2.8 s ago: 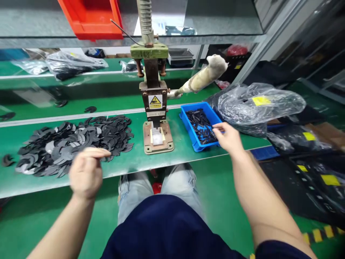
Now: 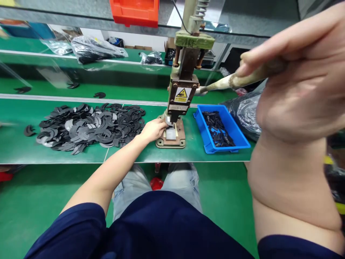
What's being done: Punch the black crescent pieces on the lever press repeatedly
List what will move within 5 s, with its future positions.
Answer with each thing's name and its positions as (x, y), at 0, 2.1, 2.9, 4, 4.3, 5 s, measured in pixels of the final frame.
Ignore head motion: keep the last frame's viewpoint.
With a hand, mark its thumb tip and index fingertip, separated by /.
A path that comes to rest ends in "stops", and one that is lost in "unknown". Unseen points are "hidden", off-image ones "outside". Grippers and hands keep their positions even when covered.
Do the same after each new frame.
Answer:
black crescent piece: hidden (150, 117) (150, 115) (166, 127) (169, 129) (171, 128)
left hand: (165, 128)/(168, 127) (146, 114)/(148, 110) (146, 116)/(146, 114) (171, 125)/(166, 123) (172, 126)/(169, 124) (153, 127)/(155, 119)

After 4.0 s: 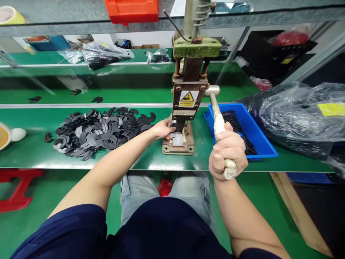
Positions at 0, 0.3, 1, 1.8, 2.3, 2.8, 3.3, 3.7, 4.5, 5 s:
tape-wrapped press lever: (220, 128) (219, 127) (220, 126) (220, 128) (220, 127) (220, 126) (220, 126) (219, 125) (287, 70) (287, 70)
black crescent piece: (172, 132) (175, 134) (177, 133) (177, 133) (177, 133) (177, 133) (177, 133) (177, 133) (176, 148) (174, 151)
black crescent piece: hidden hidden (158, 128) (169, 131) (170, 131) (170, 130) (169, 131) (169, 131) (162, 152) (162, 153)
left hand: (177, 129)/(172, 128) (178, 131)/(175, 129) (159, 132)/(161, 123) (172, 129)/(168, 129) (172, 129)/(168, 130) (174, 128)/(167, 129) (174, 129)/(166, 128) (174, 129)/(169, 130) (171, 148)/(161, 150) (172, 147)/(163, 149)
right hand: (214, 153)/(217, 157) (214, 154)/(216, 157) (213, 152)/(216, 155) (212, 153)/(216, 155) (212, 153)/(216, 155) (213, 153)/(216, 155) (213, 153)/(216, 155) (214, 152)/(217, 155) (171, 153)/(173, 148) (175, 155)/(174, 150)

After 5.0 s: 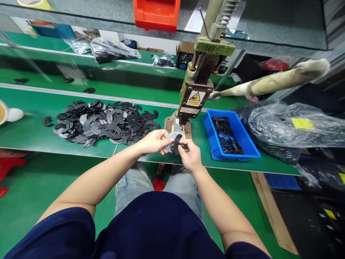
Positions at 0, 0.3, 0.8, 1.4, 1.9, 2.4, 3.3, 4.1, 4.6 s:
black crescent piece: (176, 144) (179, 140) (169, 130) (151, 84) (139, 89) stops
black crescent piece: (170, 142) (176, 142) (167, 126) (150, 82) (137, 89) stops
small black plastic strip: hidden hidden hidden hidden hidden hidden (199, 156) (197, 161) (177, 127)
left hand: (177, 139)/(168, 140) (177, 141)/(170, 145) (168, 127)/(161, 132) (152, 91)/(149, 91) (139, 95)/(140, 94) (165, 143)/(166, 141) (198, 160)/(200, 154) (196, 164)/(193, 164) (175, 128)/(173, 128)
right hand: (178, 146)/(178, 143) (179, 148)/(179, 147) (188, 149)/(187, 143) (210, 166)/(208, 164) (235, 147)/(234, 144) (220, 143)/(222, 142) (204, 159)/(205, 158) (198, 165)/(200, 160) (290, 115)/(294, 94)

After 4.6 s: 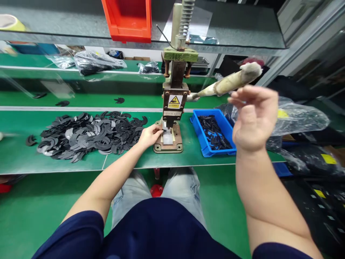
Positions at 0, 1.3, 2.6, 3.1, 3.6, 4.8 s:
tape-wrapped press lever: (227, 83) (199, 122) stops
black crescent piece: hidden (141, 129) (161, 131) (162, 131) (163, 130) (166, 133)
left hand: (163, 131)/(161, 131) (139, 131)/(143, 126) (165, 129)/(160, 132) (165, 130)/(160, 131) (168, 131)/(164, 130) (149, 135)/(146, 131)
right hand: (246, 108)/(248, 90) (194, 142)/(198, 147) (194, 142)/(198, 147) (194, 143)/(197, 147) (195, 142)/(198, 146) (193, 144)/(197, 146)

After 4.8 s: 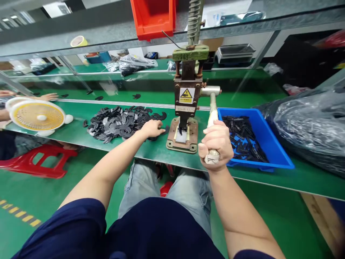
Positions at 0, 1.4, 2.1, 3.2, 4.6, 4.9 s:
tape-wrapped press lever: (213, 119) (214, 121) (213, 120) (255, 67) stops
black crescent piece: (181, 131) (181, 131) (181, 131) (172, 148) (157, 133) (155, 99)
black crescent piece: (165, 130) (166, 123) (168, 124) (147, 138) (147, 128) (152, 99)
left hand: (164, 131)/(162, 127) (177, 127)/(172, 128) (179, 128)/(173, 128) (169, 143)/(162, 145) (165, 134)/(164, 138) (157, 103)/(156, 106)
right hand: (199, 143)/(204, 147) (198, 140)/(207, 148) (200, 138)/(207, 147) (171, 149)/(172, 148) (181, 151)/(180, 143) (184, 159)/(182, 154)

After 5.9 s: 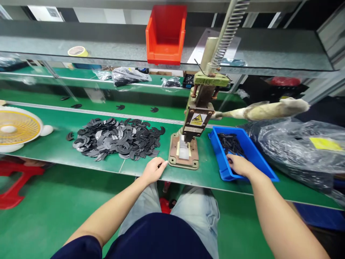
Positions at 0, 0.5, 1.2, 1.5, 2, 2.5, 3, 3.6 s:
tape-wrapped press lever: (263, 111) (263, 111) (263, 111) (263, 111) (233, 141) (221, 145) stops
small black plastic strip: hidden (211, 163) (190, 168) (180, 146) (183, 145) hidden hidden hidden
black crescent piece: (162, 131) (162, 131) (162, 131) (162, 131) (162, 131) (162, 131) (166, 130) (168, 146)
left hand: (167, 162)/(164, 168) (179, 166)/(179, 162) (185, 173)/(187, 170) (176, 147)/(177, 146) (178, 146)/(182, 146) (171, 138)/(171, 136) (166, 134)/(167, 128) (167, 148)/(165, 148)
right hand: (227, 164)/(225, 163) (216, 168)/(218, 157) (194, 175)/(197, 162) (269, 139)/(279, 111) (231, 152)/(235, 159) (217, 166)/(219, 171) stops

